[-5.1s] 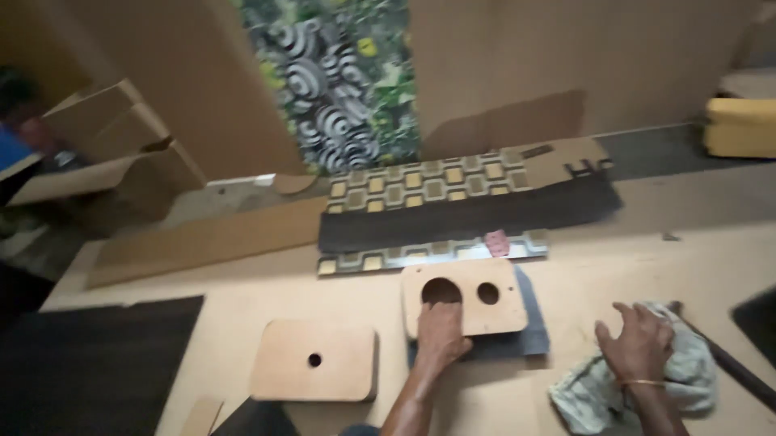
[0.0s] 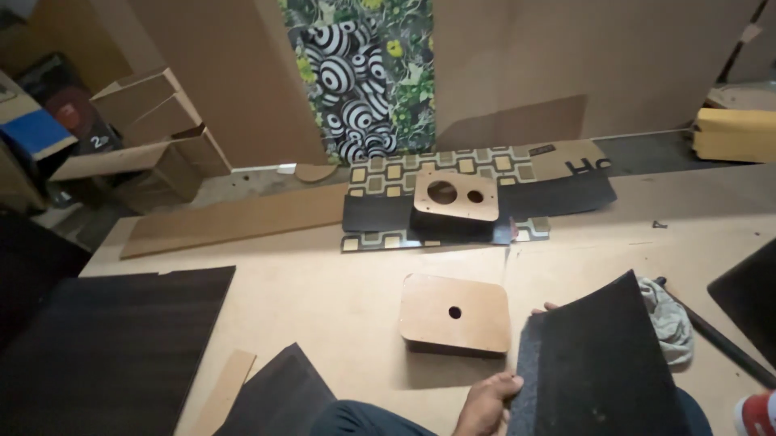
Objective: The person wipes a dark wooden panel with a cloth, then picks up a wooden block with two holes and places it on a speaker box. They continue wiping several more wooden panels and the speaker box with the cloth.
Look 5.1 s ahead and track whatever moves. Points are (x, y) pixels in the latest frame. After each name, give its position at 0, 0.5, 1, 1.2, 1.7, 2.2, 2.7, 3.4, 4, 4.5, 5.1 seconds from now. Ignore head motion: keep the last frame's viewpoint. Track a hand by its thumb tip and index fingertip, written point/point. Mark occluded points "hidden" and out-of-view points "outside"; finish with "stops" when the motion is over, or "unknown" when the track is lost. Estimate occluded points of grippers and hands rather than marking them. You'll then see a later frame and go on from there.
dark wood-grain laminate sheet: (594, 369) (492, 297) (480, 256) (453, 277) (448, 298) (451, 309) stops
left hand: (510, 377)/(513, 371) (433, 309)/(432, 300) (400, 282)/(403, 269) (343, 248)/(390, 251) (399, 303)/(397, 285) (401, 307)/(392, 282) stops

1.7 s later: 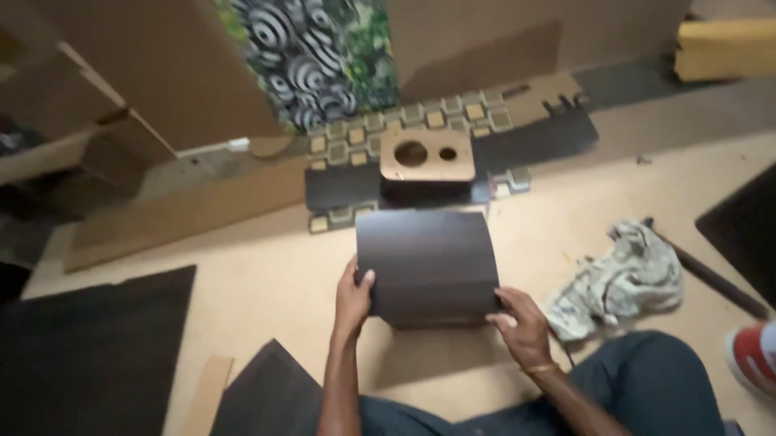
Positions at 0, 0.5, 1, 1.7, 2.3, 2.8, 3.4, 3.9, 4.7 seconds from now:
white checked cloth rag: (618, 282) (618, 282) (618, 282) (618, 282) (618, 282) (618, 282) (618, 282) (618, 282) (595, 277)
left hand: (377, 277)/(373, 257) (380, 279)/(367, 254) (381, 281)/(368, 255) (380, 282)/(367, 258) (380, 279)/(369, 255) (379, 281)/(369, 256) (380, 281)/(372, 257) (378, 278)/(367, 257) (397, 291)/(355, 255)
right hand: (490, 318)/(496, 291) (493, 325)/(498, 305) (493, 326)/(496, 309) (493, 327)/(495, 313) (461, 328)/(464, 305) (428, 324)/(421, 315) (435, 310)/(436, 300) (484, 258)/(487, 258) (553, 276)/(583, 248)

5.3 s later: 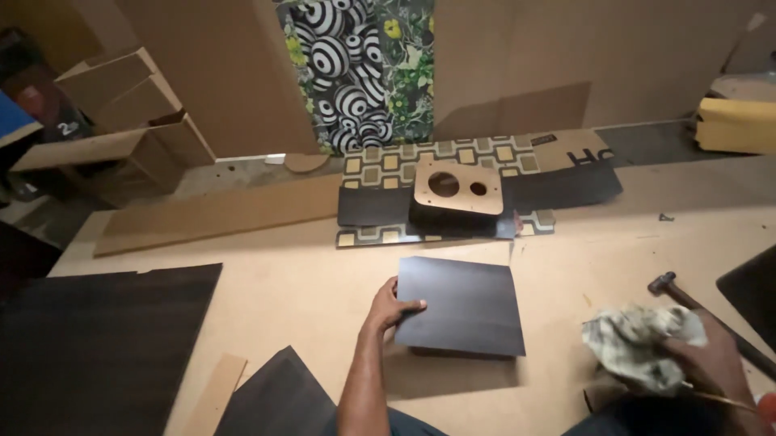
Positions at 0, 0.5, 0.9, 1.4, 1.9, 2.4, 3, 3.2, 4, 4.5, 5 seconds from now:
white checked cloth rag: (639, 345) (480, 313) (492, 320) (494, 313) (503, 310) (489, 308) (436, 314) (438, 348) (454, 314) (510, 319) (535, 340)
left hand: (426, 303)/(404, 270) (427, 298)/(414, 284) (418, 278)/(421, 278) (418, 278)/(422, 281) (418, 281)/(423, 283) (410, 278)/(422, 283) (408, 278)/(426, 284) (407, 275)/(426, 280) (417, 285)/(423, 283) (479, 309)/(470, 281) (478, 303)/(470, 276)
right hand: (654, 332)/(669, 318) (484, 292)/(495, 277) (469, 306)/(471, 293) (489, 293)/(493, 282) (490, 289)/(496, 280) (478, 285)/(486, 274) (414, 299)/(415, 282) (415, 330)/(414, 310) (436, 289)/(445, 277) (502, 303)/(505, 290) (508, 315)/(511, 300)

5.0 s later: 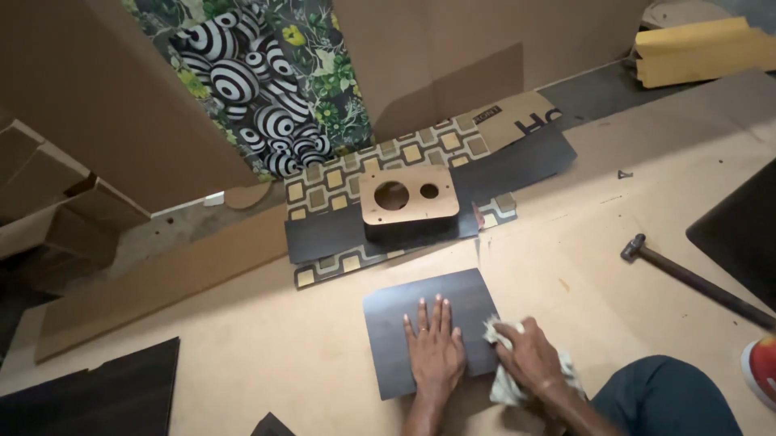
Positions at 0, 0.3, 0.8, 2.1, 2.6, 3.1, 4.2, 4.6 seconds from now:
dark wood-grain laminate sheet: (430, 332) (428, 333) (437, 329) (439, 318) (436, 324) (431, 325) (489, 388) (507, 367)
white checked cloth rag: (521, 367) (505, 346) (506, 414) (428, 383) (431, 398) (518, 376) (492, 337) (529, 391)
left hand: (455, 331)/(442, 301) (455, 330)/(442, 300) (420, 331)/(405, 304) (378, 343)/(383, 344) (375, 339)/(379, 346) (384, 345)/(369, 343) (454, 374)/(452, 387) (444, 333)/(435, 321)
right hand: (490, 333)/(490, 314) (486, 318)/(486, 300) (501, 405)/(495, 376) (389, 370)/(382, 353) (401, 400)/(393, 379) (512, 364)/(508, 350) (467, 356)/(462, 322) (503, 419)/(485, 382)

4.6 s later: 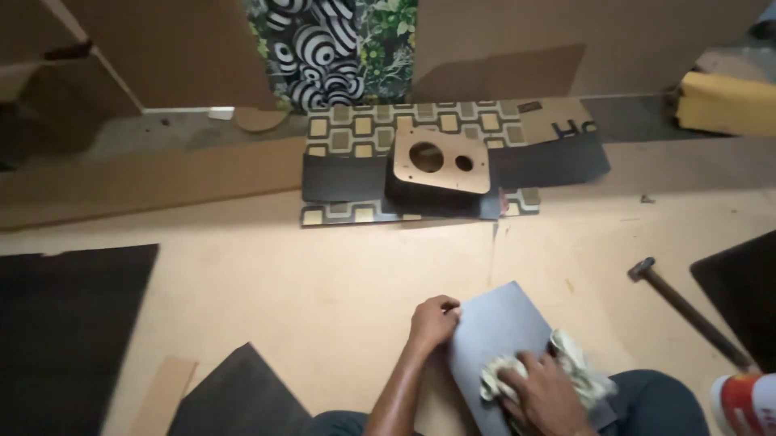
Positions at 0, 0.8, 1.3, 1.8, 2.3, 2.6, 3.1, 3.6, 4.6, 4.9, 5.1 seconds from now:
dark wood-grain laminate sheet: (515, 351) (514, 366) (515, 367) (517, 368) (514, 370) (512, 379) (514, 366) (512, 369) (533, 388) (509, 359) (531, 367)
white checked cloth rag: (540, 378) (498, 332) (504, 330) (519, 348) (546, 369) (520, 321) (533, 316) (564, 348) outside (559, 394) (493, 368)
left hand: (457, 306)/(449, 292) (448, 316)/(455, 315) (450, 318)/(458, 314) (452, 324)/(458, 319) (449, 323)/(458, 320) (452, 323)/(460, 321) (448, 323)/(459, 319) (451, 322)/(458, 320) (452, 319)/(463, 316) (452, 323)/(460, 317) (451, 323)/(455, 316)
right hand: (506, 399)/(495, 361) (474, 353)/(464, 336) (480, 339)/(473, 325) (490, 355)/(480, 333) (505, 366)/(495, 343) (501, 326)/(497, 310) (515, 324)/(510, 303) (535, 344)/(528, 322) outside (590, 384)/(578, 341) (511, 384)/(506, 346)

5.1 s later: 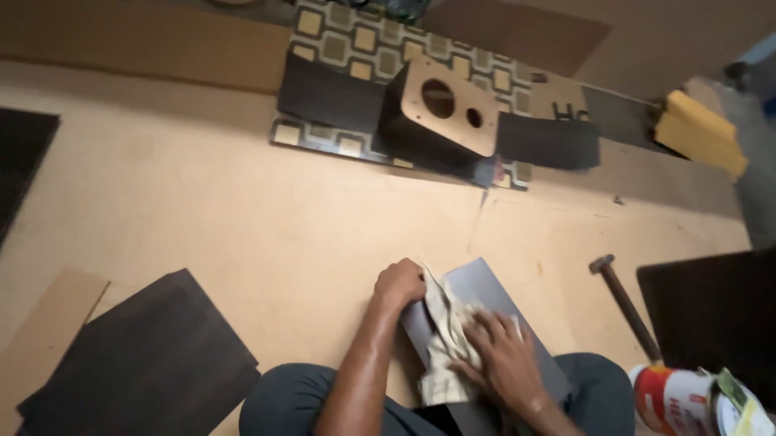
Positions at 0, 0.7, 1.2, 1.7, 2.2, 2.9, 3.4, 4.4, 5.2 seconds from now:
dark wood-grain laminate sheet: (485, 343) (476, 343) (476, 346) (477, 337) (480, 345) (476, 348) (474, 354) (477, 359) (463, 315)
white checked cloth rag: (458, 340) (451, 384) (444, 395) (458, 385) (445, 359) (527, 275) (479, 341) (446, 334) (568, 311)
left hand: (417, 285)/(422, 279) (410, 294)/(426, 285) (415, 286)/(432, 288) (423, 285)/(431, 285) (425, 272)/(432, 285) (425, 281)/(423, 291) (423, 291)/(421, 286) (420, 288)/(414, 284) (389, 323)/(383, 330)
right hand: (471, 358)/(477, 323) (479, 383)/(460, 360) (470, 392)/(447, 370) (477, 393)/(459, 364) (456, 358)/(445, 332) (524, 286)/(533, 271) (478, 351)/(465, 326) (436, 344)/(426, 331) (576, 304)/(579, 300)

